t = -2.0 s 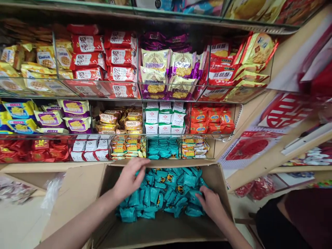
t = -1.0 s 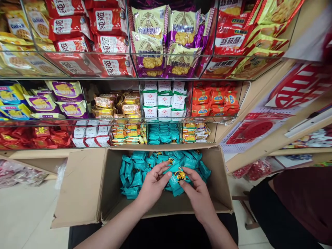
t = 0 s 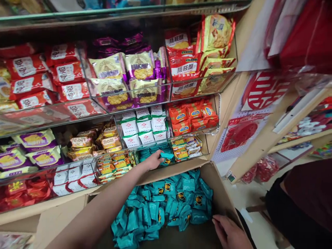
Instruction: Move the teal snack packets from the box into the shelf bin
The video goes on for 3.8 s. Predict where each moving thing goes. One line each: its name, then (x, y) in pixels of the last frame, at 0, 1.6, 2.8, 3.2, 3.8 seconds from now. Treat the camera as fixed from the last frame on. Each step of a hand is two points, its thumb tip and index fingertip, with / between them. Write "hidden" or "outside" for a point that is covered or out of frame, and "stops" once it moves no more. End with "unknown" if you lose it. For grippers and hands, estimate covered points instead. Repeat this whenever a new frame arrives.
teal snack packet: hidden hidden hidden (161, 220) (170, 212)
left hand: (164, 159)/(165, 155) (168, 158)/(173, 157) unknown

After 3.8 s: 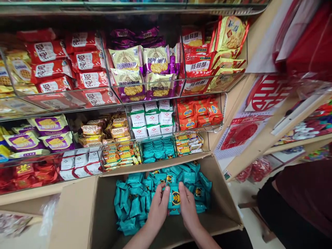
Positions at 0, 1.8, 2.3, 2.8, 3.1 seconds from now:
left hand: (169, 187)/(169, 188) (118, 169)/(120, 172) (118, 170)/(120, 172) (118, 168)/(121, 169) (119, 166)/(121, 168)

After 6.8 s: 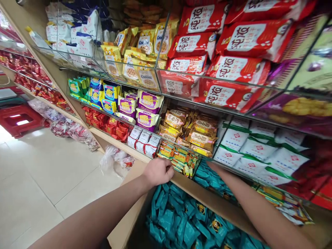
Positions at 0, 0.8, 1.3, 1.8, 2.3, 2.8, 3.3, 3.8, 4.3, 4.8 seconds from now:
left hand: (171, 168)/(170, 171) (177, 168)/(170, 170) (177, 166)/(170, 168) (176, 166)/(170, 166) (192, 189)/(194, 178) outside outside outside outside outside

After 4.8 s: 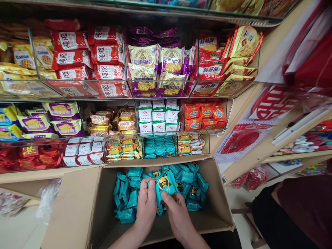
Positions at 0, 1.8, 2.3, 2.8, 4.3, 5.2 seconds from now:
left hand: (154, 181)/(156, 185) (109, 161)/(114, 165) (110, 161)/(114, 165) (109, 161)/(111, 167) (161, 183)/(161, 194) (157, 185)/(161, 178)

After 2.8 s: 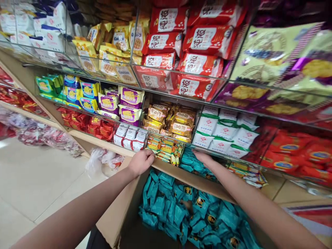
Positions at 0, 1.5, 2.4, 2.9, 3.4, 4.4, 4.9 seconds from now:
teal snack packet: hidden (222, 246) (221, 238) (215, 233) (209, 236) hidden hidden
left hand: (153, 155)/(153, 162) (219, 225)/(214, 237) (221, 232)/(220, 217) (215, 233)/(209, 217) (211, 220)/(203, 225) (161, 158)/(157, 163) (159, 159)/(157, 163)

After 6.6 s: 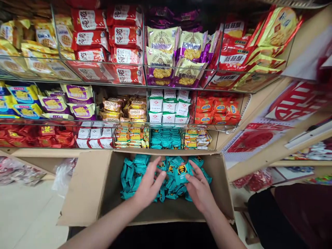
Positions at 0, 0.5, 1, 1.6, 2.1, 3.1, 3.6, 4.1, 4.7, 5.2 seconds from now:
teal snack packet: (182, 173) (171, 184) (158, 174) (165, 182) (164, 172) hidden hidden hidden hidden hidden
left hand: (161, 170)/(161, 157) (164, 173)/(164, 179) (149, 166)/(150, 172) (165, 176)/(169, 176) (157, 162)/(162, 164) (122, 143)/(123, 148) (122, 143)/(124, 148) (122, 140)/(122, 145) (122, 141)/(122, 142) unknown
right hand: (188, 175)/(189, 161) (178, 174)/(174, 181) (183, 175)/(173, 177) (165, 190)/(165, 187) (171, 172)/(171, 169) (153, 129)/(154, 127) unknown

